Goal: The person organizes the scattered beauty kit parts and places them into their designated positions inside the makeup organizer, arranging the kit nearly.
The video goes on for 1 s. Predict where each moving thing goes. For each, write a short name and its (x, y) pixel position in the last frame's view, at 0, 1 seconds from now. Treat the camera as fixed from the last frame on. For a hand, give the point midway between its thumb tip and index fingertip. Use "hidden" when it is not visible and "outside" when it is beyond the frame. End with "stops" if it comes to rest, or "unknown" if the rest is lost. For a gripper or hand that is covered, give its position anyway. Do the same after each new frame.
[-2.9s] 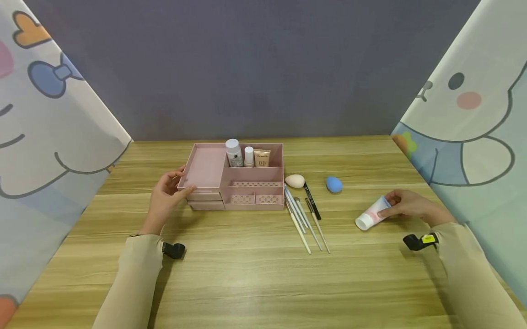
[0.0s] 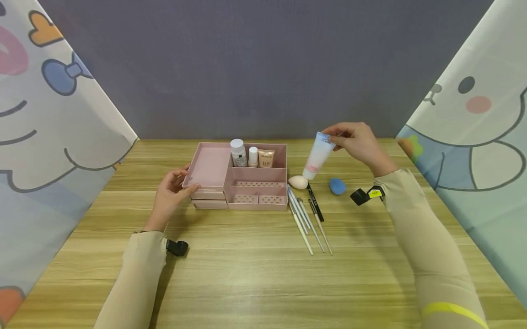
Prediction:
white and blue cosmetic tube: (319, 154) (288, 143)
right hand: (328, 133) (295, 123)

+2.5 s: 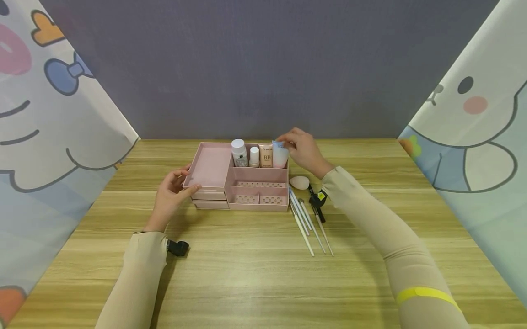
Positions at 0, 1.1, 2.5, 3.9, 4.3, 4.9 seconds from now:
black makeup pencil: (317, 205) (317, 205) (317, 205) (319, 203) (321, 199) (322, 187)
right hand: (281, 141) (280, 148) (316, 174) (316, 199) (319, 197) (320, 184)

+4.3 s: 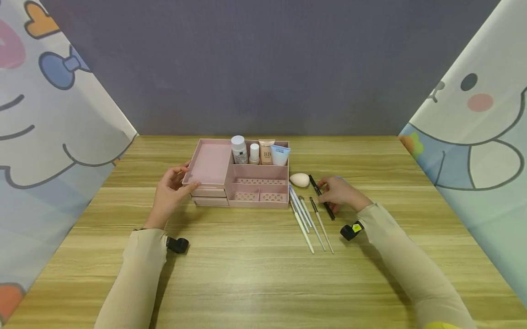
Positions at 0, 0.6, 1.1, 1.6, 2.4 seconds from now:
black makeup pencil: (322, 197) (323, 185) (313, 179) (295, 174) (264, 174)
right hand: (320, 195) (321, 182) (311, 176) (292, 172) (265, 171)

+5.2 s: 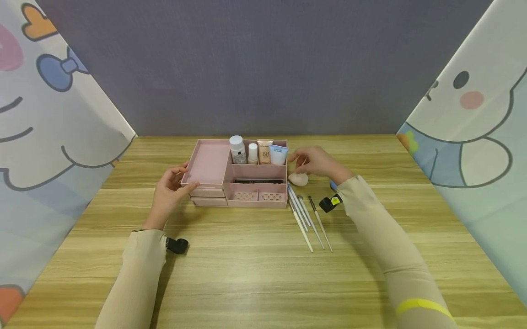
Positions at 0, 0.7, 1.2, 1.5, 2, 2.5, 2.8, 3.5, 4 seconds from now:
beige makeup sponge: (298, 179) (298, 179) (298, 180) (298, 180) (304, 172) (305, 164) (300, 163) (279, 171) (260, 179)
right hand: (293, 167) (301, 176) (301, 179) (302, 179) (308, 170) (309, 162) (304, 162) (281, 171) (263, 179)

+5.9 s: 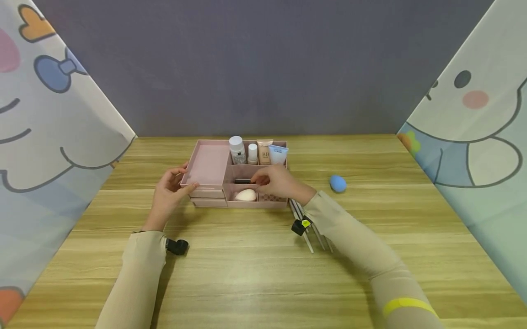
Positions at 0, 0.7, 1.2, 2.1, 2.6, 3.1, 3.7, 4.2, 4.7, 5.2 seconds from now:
blue makeup sponge: (338, 184) (338, 184) (338, 184) (338, 183) (338, 183) (335, 181) (322, 177) (307, 175) (288, 180) (271, 191)
right hand: (253, 187) (295, 173) (324, 171) (341, 184) (340, 184) (337, 182) (325, 179) (309, 179) (290, 184) (272, 193)

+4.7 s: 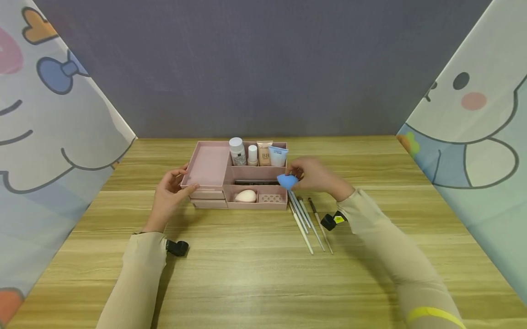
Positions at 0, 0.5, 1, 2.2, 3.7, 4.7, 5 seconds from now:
blue makeup sponge: (287, 181) (271, 192) (271, 197) stops
thin makeup brush with dark tip: (321, 226) (321, 226) (321, 226) (321, 226) (326, 226) (325, 221) (320, 214)
right hand: (290, 185) (271, 194) (273, 196) (295, 191) (319, 220) (321, 216) (316, 206)

